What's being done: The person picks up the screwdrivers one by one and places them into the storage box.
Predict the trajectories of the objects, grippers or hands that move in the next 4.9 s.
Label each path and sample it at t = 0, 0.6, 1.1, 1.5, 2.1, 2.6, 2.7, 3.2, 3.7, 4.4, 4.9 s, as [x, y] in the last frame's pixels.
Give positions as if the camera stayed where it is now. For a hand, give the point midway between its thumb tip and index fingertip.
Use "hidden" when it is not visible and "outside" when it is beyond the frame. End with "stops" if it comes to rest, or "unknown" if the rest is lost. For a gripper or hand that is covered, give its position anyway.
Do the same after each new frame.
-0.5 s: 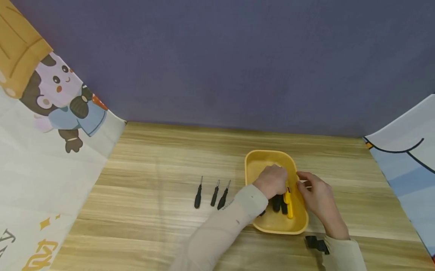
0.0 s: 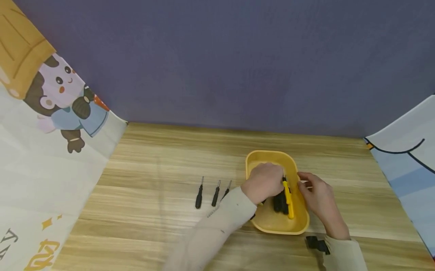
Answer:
black-handled screwdriver: [200, 194] [200, 194] [198, 194] [198, 193] [199, 192] [202, 190] [205, 188] [231, 175] hidden hidden [291, 192]
left hand: [281, 187] [242, 191] [210, 197] [201, 197] [202, 199] [204, 198] [207, 196] [232, 181] [271, 180] [288, 187] [286, 186]

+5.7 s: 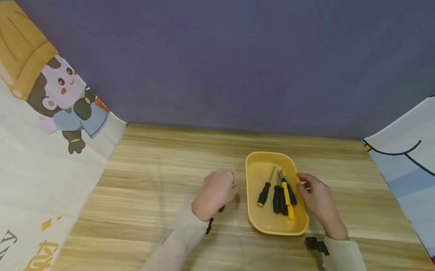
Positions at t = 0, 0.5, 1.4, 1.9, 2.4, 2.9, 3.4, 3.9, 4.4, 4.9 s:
black-handled screwdriver: [222, 208] [222, 208] [228, 188] [228, 183] hidden hidden hidden hidden [269, 193] [269, 193]
left hand: [235, 191] [226, 201] [227, 199] [226, 197] [243, 183] [276, 181] [284, 187] [284, 188] [278, 184] [247, 189]

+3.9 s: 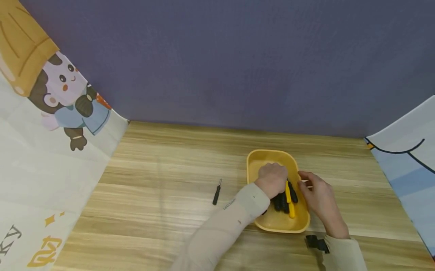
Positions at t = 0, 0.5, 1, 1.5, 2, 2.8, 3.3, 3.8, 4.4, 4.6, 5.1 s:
small thin black screwdriver: [217, 193] [217, 193] [217, 193] [217, 193] [218, 189] [218, 189] [224, 183] [255, 173] hidden hidden hidden
left hand: [285, 186] [279, 182] [248, 187] [219, 195] [218, 199] [217, 197] [223, 190] [254, 181] [284, 186] stops

